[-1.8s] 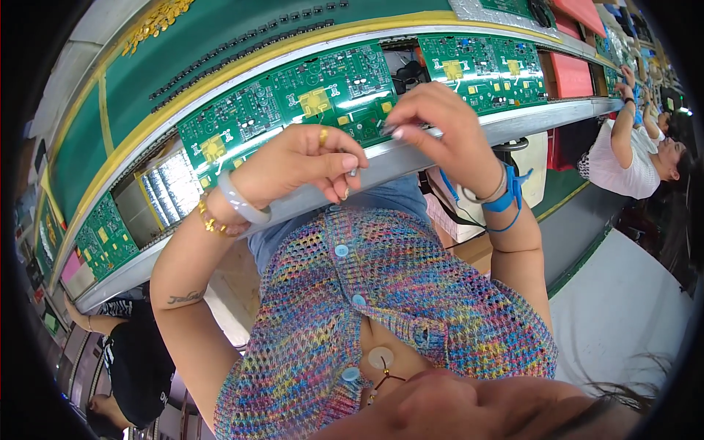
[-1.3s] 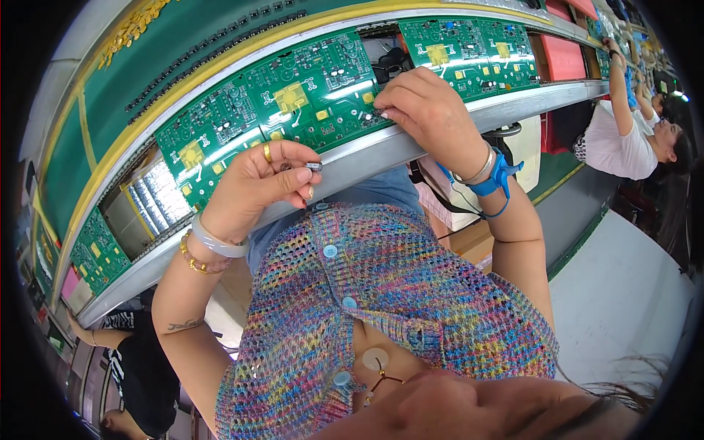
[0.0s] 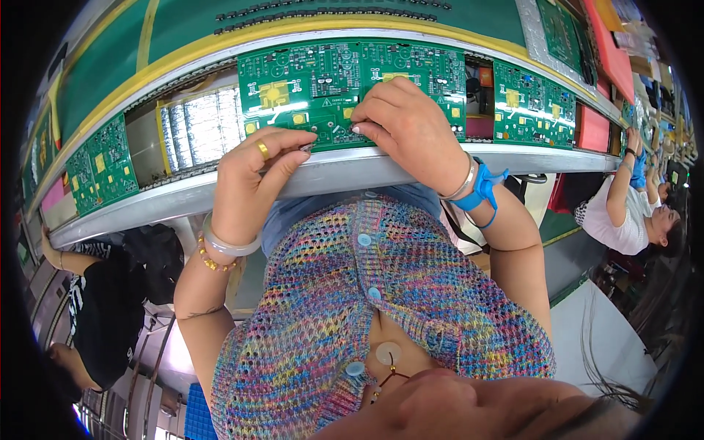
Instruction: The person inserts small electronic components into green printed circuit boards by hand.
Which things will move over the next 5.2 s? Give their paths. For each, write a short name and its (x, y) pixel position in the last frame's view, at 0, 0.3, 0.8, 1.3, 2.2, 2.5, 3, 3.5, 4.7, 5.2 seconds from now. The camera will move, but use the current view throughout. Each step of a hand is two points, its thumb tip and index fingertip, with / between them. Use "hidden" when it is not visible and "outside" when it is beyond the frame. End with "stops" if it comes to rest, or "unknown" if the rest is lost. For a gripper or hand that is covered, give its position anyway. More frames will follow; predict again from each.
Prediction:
small black cylindrical capacitor: (307, 148) (314, 145) (333, 133) (339, 131) (346, 133) stops
small black tactile switch: hidden hidden hidden hidden hidden (433, 25) (429, 65) (427, 66) hidden hidden
small black tactile switch: hidden hidden hidden hidden hidden (213, 38) (215, 37) (215, 37) (299, 66) hidden
left hand: (301, 156)/(309, 134) (310, 157)/(314, 138) (319, 144)/(327, 129) (323, 138)/(324, 128) (243, 77)/(242, 67) (205, 47)/(203, 37) (208, 41)/(206, 34) (207, 43)/(206, 35) (293, 73)/(295, 64) (383, 80)/(389, 66)
right hand: (363, 129)/(360, 119) (367, 133)/(362, 120) (375, 179)/(375, 163) (368, 194)/(369, 182) (441, 29)/(443, 18) (441, 30)/(445, 25) (434, 73)/(438, 64) (433, 73)/(437, 66) outside outside

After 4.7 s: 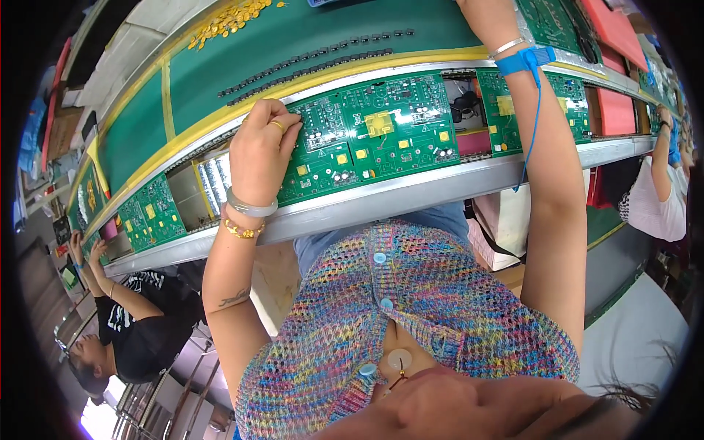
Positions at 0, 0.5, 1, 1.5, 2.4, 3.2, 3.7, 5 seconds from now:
green printed circuit board panel: (350, 137) (350, 137) (350, 137) (350, 137) (350, 137) (350, 137) (399, 126) (456, 123)
small blue disc capacitor: hidden hidden hidden (438, 14) (411, 87) stops
small blue disc capacitor: hidden hidden hidden hidden hidden outside (443, 62) (396, 85)
left hand: (297, 126)/(296, 118) (371, 119)/(372, 106) (396, 101)/(393, 93) (303, 34)/(300, 30) (287, 14)/(289, 6) (242, 177)/(250, 161) (291, 169)/(293, 159) (336, 155)/(346, 137)
right hand: outside outside/(457, 3) (451, 6)/outside (448, 15)/(443, 13) (415, 89)/(422, 93) (473, 8)/(476, 6) (447, 63)/(451, 62) (406, 84)/(416, 85)

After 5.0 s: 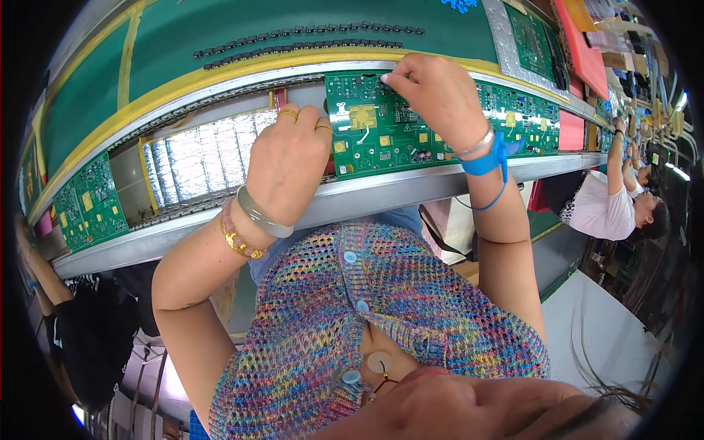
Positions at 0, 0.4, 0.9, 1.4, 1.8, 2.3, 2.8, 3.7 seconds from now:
green printed circuit board panel: (418, 125) (520, 124) stops
green printed circuit board panel: (88, 206) (88, 206) (102, 190) (127, 177) (258, 138) (307, 129) stops
small blue disc capacitor: hidden hidden hidden hidden (450, 7) (453, 14) (360, 93) (334, 82)
small blue disc capacitor: hidden hidden hidden hidden hidden hidden (321, 98) (174, 147)
left hand: (308, 146)/(320, 127) (209, 115)/(209, 107) (75, 212)/(74, 215) (99, 216)/(97, 215) (188, 200)/(179, 178) (213, 11)/outside (307, 102)/(306, 94) (173, 150)/(174, 143)
right hand: (394, 81)/(403, 84) (300, 217)/(275, 187) (410, 163)/(403, 136) (462, 75)/(460, 60) (449, 11)/(454, 9) (452, 19)/(455, 16) (359, 93)/(359, 89) (341, 82)/(350, 88)

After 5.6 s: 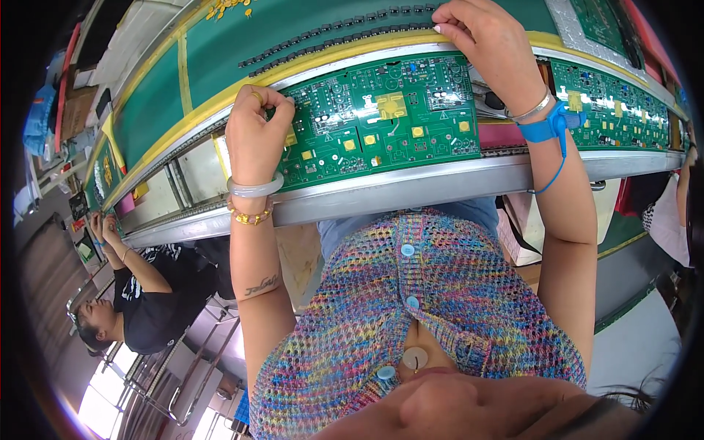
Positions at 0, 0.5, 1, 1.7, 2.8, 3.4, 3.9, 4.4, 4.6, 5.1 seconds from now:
small black tactile switch: (435, 25) (435, 24) (446, 73) (428, 76) hidden hidden hidden hidden hidden hidden
small black tactile switch: hidden hidden (254, 75) (257, 73) (311, 101) (308, 99) hidden hidden hidden hidden
small black cylindrical capacitor: hidden hidden hidden hidden hidden (469, 31) (475, 43) (471, 68) (469, 130) (463, 142)
bunch of black cylindrical capacitors: hidden hidden hidden hidden hidden hidden hidden hidden outside (406, 121)
left hand: (288, 102)/(282, 106) (287, 102)/(282, 107) (249, 84)/(247, 74) (252, 78)/(249, 72) (309, 109)/(305, 99) (307, 111)/(306, 101) outside outside outside (401, 118)/(420, 115)
right hand: (447, 27)/(451, 22) (449, 26)/(450, 21) (457, 75)/(458, 67) (437, 79)/(435, 70) outside (477, 37)/(471, 25) (476, 47)/(471, 37) (480, 75)/(473, 60) (479, 136)/(475, 125) (474, 150)/(471, 140)

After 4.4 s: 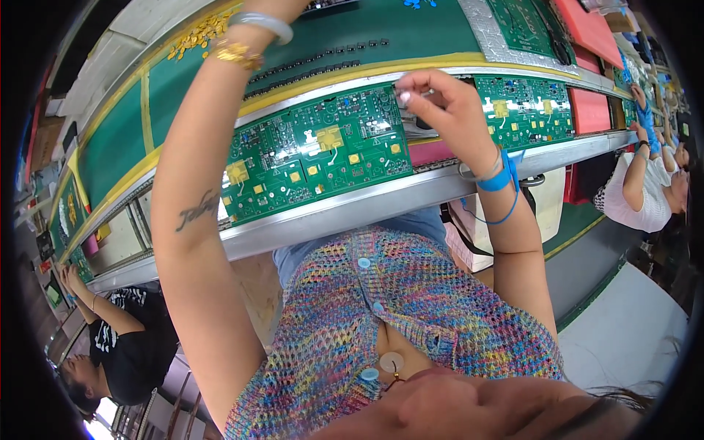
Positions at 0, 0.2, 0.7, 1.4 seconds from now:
small black cylindrical capacitor: (399, 95) (401, 151) (397, 162) hidden
bunch of black cylindrical capacitors: hidden (313, 42) (343, 149) (353, 167)
left hand: outside (302, 37)/(321, 30) (338, 146)/(356, 142) (352, 171)/(358, 162)
right hand: (407, 100)/(400, 87) (411, 154)/(406, 145) (408, 168)/(404, 159) (381, 170)/(373, 154)

